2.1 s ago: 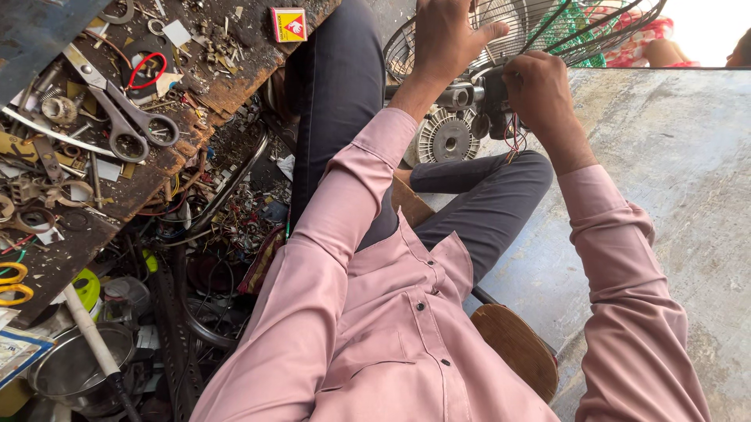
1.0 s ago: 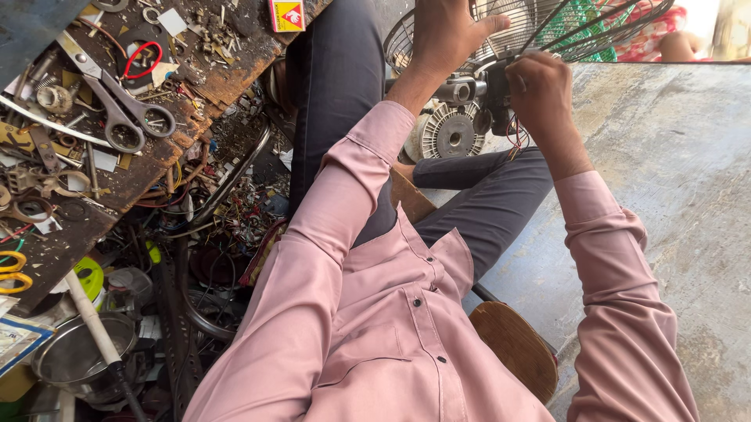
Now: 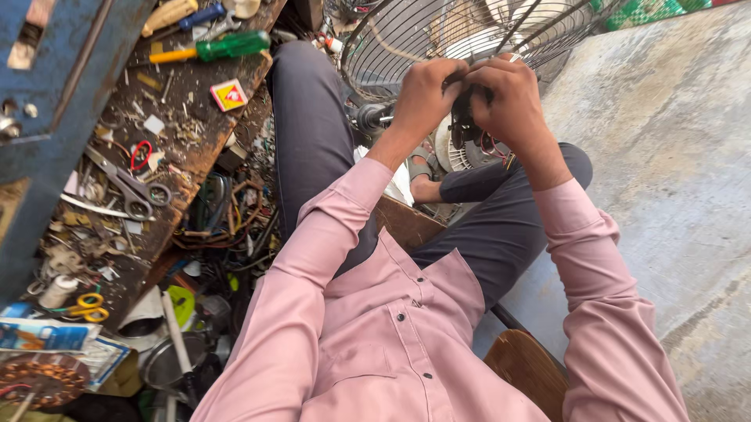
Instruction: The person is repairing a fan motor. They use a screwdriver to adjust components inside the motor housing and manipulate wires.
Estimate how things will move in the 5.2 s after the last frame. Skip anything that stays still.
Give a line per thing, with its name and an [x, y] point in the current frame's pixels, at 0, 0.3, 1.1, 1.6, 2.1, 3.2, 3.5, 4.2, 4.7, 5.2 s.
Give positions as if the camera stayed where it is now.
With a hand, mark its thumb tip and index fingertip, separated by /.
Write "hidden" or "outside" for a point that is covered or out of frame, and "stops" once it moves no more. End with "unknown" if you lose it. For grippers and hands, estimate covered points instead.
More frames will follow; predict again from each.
fan with black motor and wire grille: [472, 91] [489, 75] [486, 71] [478, 70] [474, 79] [477, 76] [475, 73] [487, 67] stops
left hand: [463, 84]/[464, 72] [460, 82]/[459, 73] [444, 94]/[448, 88] [440, 99]/[445, 92] [437, 101]/[444, 93] [452, 92]/[453, 80] [451, 90]/[452, 80] [458, 88]/[459, 79] stops
right hand: [476, 87]/[469, 82] [553, 60]/[548, 52] [518, 90]/[517, 85] [507, 92]/[508, 83] [500, 114]/[504, 105] [510, 75]/[587, 5] [500, 58]/outside [502, 46]/outside [504, 40]/outside [505, 39]/outside

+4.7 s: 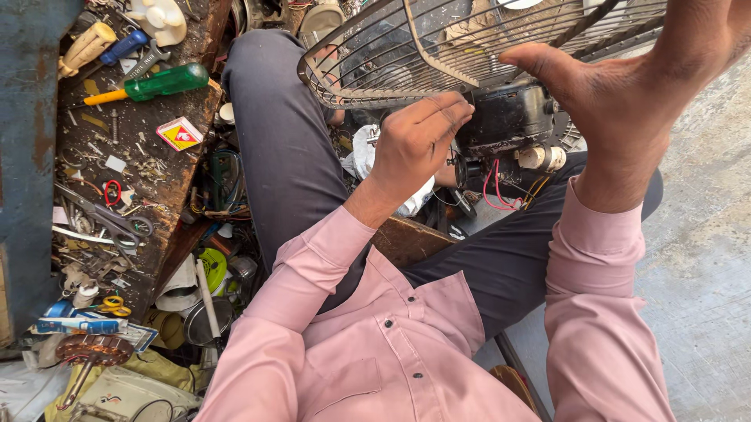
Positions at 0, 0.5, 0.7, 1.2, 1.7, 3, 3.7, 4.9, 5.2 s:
fan with black motor and wire grille: [507, 103] [507, 105] [508, 106] [506, 108] [507, 107] [511, 105] [509, 107] [426, 185] [402, 181]
left hand: [460, 121]/[467, 107] [460, 122]/[469, 111] [461, 124]/[472, 115] [473, 120]/[468, 105] [462, 121]/[473, 105] [472, 119]/[471, 98] [469, 118]/[470, 95] [380, 154]/[313, 113] [370, 138]/[292, 86]
right hand: [540, 68]/outside [542, 66]/outside [539, 68]/outside [535, 72]/outside [536, 72]/outside [536, 73]/outside [531, 79]/outside [146, 126]/[131, 120] [134, 38]/[131, 28]

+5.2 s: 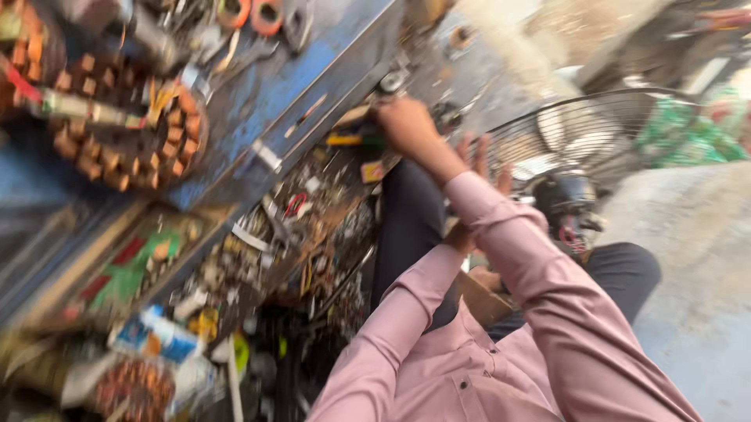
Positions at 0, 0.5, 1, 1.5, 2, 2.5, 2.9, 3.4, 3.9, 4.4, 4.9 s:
fan with black motor and wire grille: [563, 182] [581, 170] [586, 179] [575, 183] [571, 187] [571, 194] [576, 193] [577, 187] stops
blue-handled screwdriver: hidden [402, 106] [640, 133] [607, 154] [571, 153] [532, 158] hidden hidden hidden hidden hidden
left hand: [538, 165]/[512, 130] [524, 148]/[488, 115] [538, 145]/[504, 108] [528, 151]/[499, 118] [530, 153]/[502, 119] [531, 153]/[504, 119] [535, 154]/[501, 122] [536, 149]/[504, 119] stops
right hand: [384, 122]/[383, 118] [424, 122]/[422, 108] [639, 145]/[651, 132] [599, 168]/[613, 159] [563, 166]/[576, 156] [542, 172]/[545, 157] [547, 157]/[565, 157] [538, 160]/[560, 160] [554, 160]/[577, 165] stops

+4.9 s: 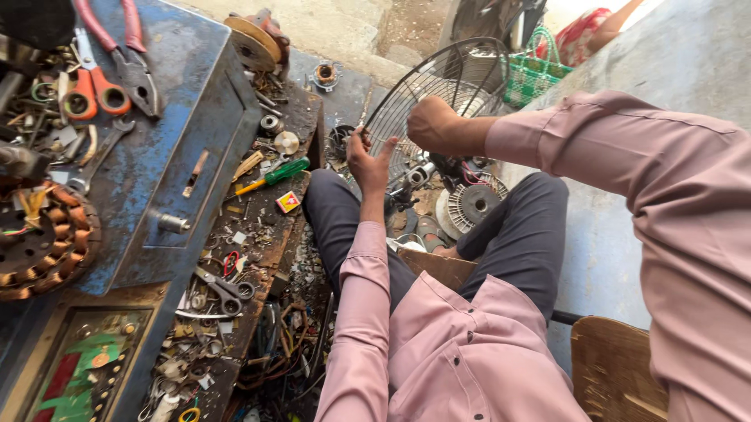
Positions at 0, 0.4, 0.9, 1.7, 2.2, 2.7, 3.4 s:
fan with black motor and wire grille: [448, 148] [450, 147] [447, 149] [455, 149] [448, 159] [462, 143] [432, 141]
blue-handled screwdriver: hidden hidden hidden hidden [499, 148] [507, 150] [520, 114]
right hand: [428, 140]/[438, 133] [430, 141]/[441, 132] [430, 146]/[441, 135] [452, 131]/[460, 128] [502, 150]/[492, 160] [489, 149]/[499, 150] [508, 123]/[510, 113]

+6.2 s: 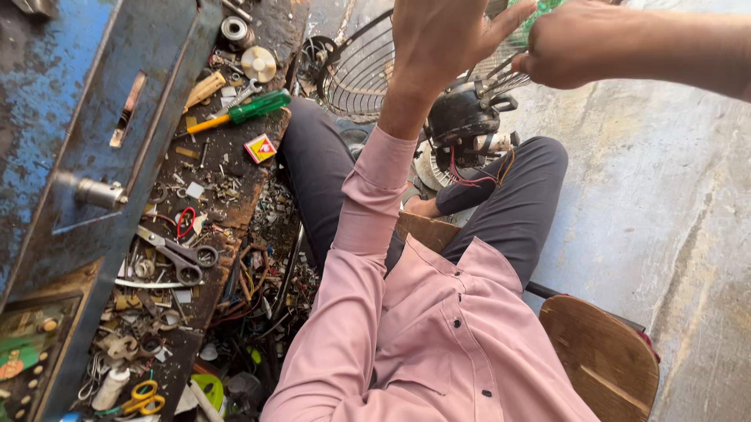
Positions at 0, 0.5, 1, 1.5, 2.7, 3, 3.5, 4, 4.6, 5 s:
fan with black motor and wire grille: hidden hidden [456, 107] [455, 105] [453, 89] [457, 95] [441, 93] [447, 81] [465, 84] [514, 58]
blue-handled screwdriver: [516, 61] [520, 65] [512, 78] [511, 75] [502, 141] [375, 149] [239, 158] stops
green and yellow screwdriver: [236, 114] [236, 114] [236, 114] [236, 114] [236, 114] [236, 114] [273, 104] [247, 106] [435, 67] [497, 129]
right hand: [523, 72]/[557, 72] [530, 76]/[565, 80] [528, 79]/[550, 86] [524, 79]/[547, 85] [527, 141]/[503, 141] [323, 160]/[319, 154] [251, 136]/[244, 127] [274, 102]/[274, 96] [488, 75]/[482, 79] [526, 134]/[509, 135]

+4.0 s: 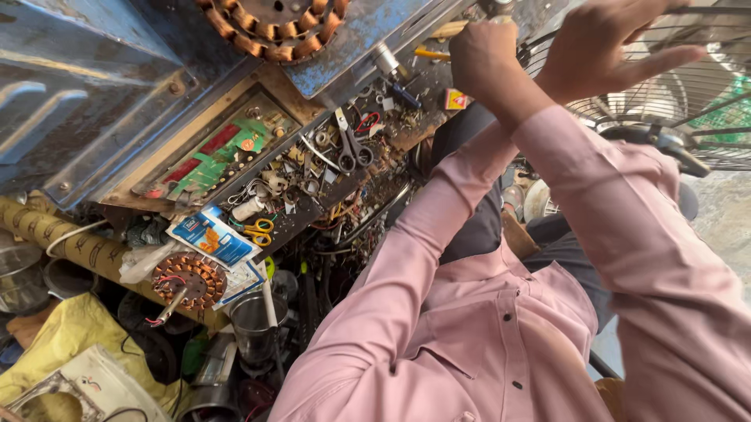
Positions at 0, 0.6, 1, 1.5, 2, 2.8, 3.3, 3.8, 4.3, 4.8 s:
fan with black motor and wire grille: [640, 127] [650, 140] [730, 139] [730, 139] [724, 168] [685, 149] [689, 145] [673, 146] [669, 147] [678, 152]
green and yellow screwdriver: [446, 55] [672, 101] [664, 194] [745, 226] outside outside outside outside outside outside
left hand: [697, 55]/[675, 8] [695, 80]/[694, 21] [675, 172]/[696, 146] [658, 200]/[669, 190] [712, 98]/[709, 21] [709, 95]/[647, 55] [721, 100]/[679, 45] [703, 101]/[650, 64] [693, 105]/[633, 71] [700, 113]/[651, 70]
right hand: [468, 64]/[470, 59] [715, 133]/[701, 135] [684, 214]/[664, 206] outside outside outside outside outside outside outside

